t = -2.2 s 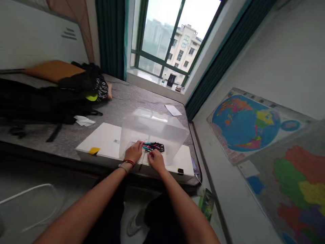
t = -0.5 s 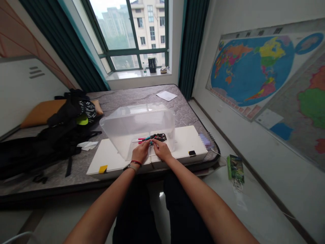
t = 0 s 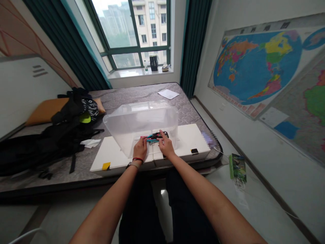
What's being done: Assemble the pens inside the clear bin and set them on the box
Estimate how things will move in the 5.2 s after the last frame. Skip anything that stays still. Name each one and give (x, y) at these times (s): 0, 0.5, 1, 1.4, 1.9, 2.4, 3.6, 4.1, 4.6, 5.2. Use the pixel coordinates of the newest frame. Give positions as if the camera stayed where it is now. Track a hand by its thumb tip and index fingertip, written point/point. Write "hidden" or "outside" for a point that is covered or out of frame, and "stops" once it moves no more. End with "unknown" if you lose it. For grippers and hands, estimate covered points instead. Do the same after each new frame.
clear pen barrel with black grip: (145, 139) (139, 144) (138, 141) (139, 141) (140, 139) (143, 134) (142, 134) (143, 144) (139, 141) hidden
left hand: (146, 140)/(147, 137) (135, 137)/(137, 139) (137, 136)/(140, 138) (137, 136)/(141, 139) (139, 136)/(140, 138) (143, 137)/(139, 135) (145, 139)/(143, 135) (143, 149)/(145, 144) (137, 148)/(141, 140) (140, 142)/(143, 143)
right hand: (160, 140)/(160, 130) (160, 141)/(159, 131) (158, 134)/(160, 125) (157, 137)/(154, 135) (155, 142)/(155, 144) (156, 142)/(156, 144) (157, 142)/(156, 144) (157, 141)/(157, 144) (158, 143)/(156, 143) (161, 141)/(157, 140)

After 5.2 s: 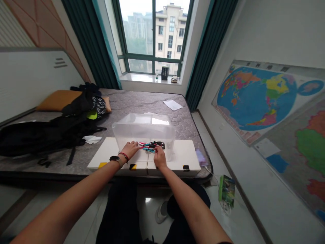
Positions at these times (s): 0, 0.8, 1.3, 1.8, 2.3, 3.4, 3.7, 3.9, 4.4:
left hand: (138, 149)/(141, 150) (139, 150)/(141, 147) (140, 154)/(143, 150) (140, 154)/(141, 153) (140, 155)/(142, 154) (141, 153)/(140, 150) stops
right hand: (157, 152)/(154, 150) (155, 152)/(152, 150) (152, 152)/(150, 152) (136, 146)/(134, 146) (134, 148)/(133, 149) (148, 150)/(146, 149) (146, 152)/(143, 151) stops

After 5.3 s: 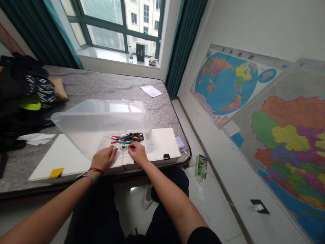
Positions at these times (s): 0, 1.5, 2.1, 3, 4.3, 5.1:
left hand: (117, 150)/(114, 152) (117, 154)/(116, 152) (118, 153)/(116, 153) (114, 148)/(110, 151) (110, 151)/(110, 152) (109, 150)/(110, 151)
right hand: (130, 149)/(128, 147) (121, 149)/(119, 148) (120, 149)/(119, 146) (118, 152)/(120, 150) (101, 146)/(98, 146) (110, 139)/(112, 136)

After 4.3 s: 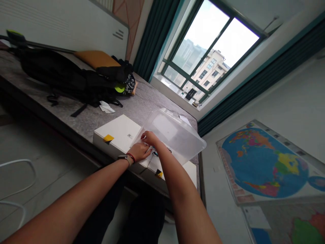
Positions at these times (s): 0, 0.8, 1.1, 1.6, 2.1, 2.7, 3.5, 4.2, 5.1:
thin pen refill: (144, 139) (151, 139) (150, 140) (150, 140) stops
left hand: (151, 150)/(147, 150) (151, 148)/(148, 149) (152, 148)/(148, 149) (151, 148)/(149, 148) (151, 148)/(148, 148) (148, 143)/(146, 143) (149, 144)/(148, 144) (149, 144)/(148, 144) (147, 147)/(148, 146)
right hand: (143, 140)/(141, 139) (159, 141)/(159, 140) (157, 142)/(157, 140) (153, 143)/(153, 141) (165, 136)/(162, 136) (149, 148)/(149, 147) (156, 137)/(157, 135) (151, 140)/(152, 138) (147, 147)/(145, 145)

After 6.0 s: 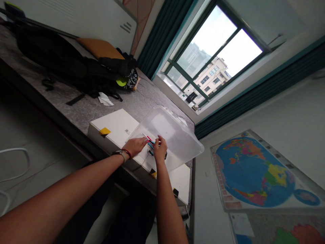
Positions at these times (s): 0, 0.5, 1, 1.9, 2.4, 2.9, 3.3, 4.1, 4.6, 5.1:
thin pen refill: (146, 138) (145, 138) (148, 147) (148, 141) stops
left hand: (148, 142)/(146, 141) (146, 142)/(144, 142) (148, 150)/(145, 150) (147, 147)/(153, 141) (146, 149)/(152, 144) (145, 149)/(150, 145) (146, 148)/(149, 145) (148, 145)/(145, 146) stops
right hand: (157, 139)/(157, 135) (154, 143)/(152, 142) (152, 147)/(150, 147) (153, 145)/(153, 145) (147, 149)/(144, 146) (146, 150)/(144, 147) (149, 148)/(147, 146) (165, 154)/(165, 152) (155, 149)/(153, 149) (154, 146)/(152, 146)

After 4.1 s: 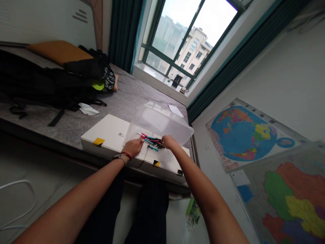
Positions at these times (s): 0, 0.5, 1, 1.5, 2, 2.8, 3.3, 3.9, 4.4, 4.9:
right hand: (162, 144)/(162, 143) (152, 143)/(150, 143) (150, 140)/(149, 140) (155, 130)/(155, 127) (155, 137)/(154, 136) (147, 140)/(148, 133) (147, 136)/(147, 138) (145, 137)/(145, 137) (149, 142)/(149, 142) (147, 144)/(147, 142)

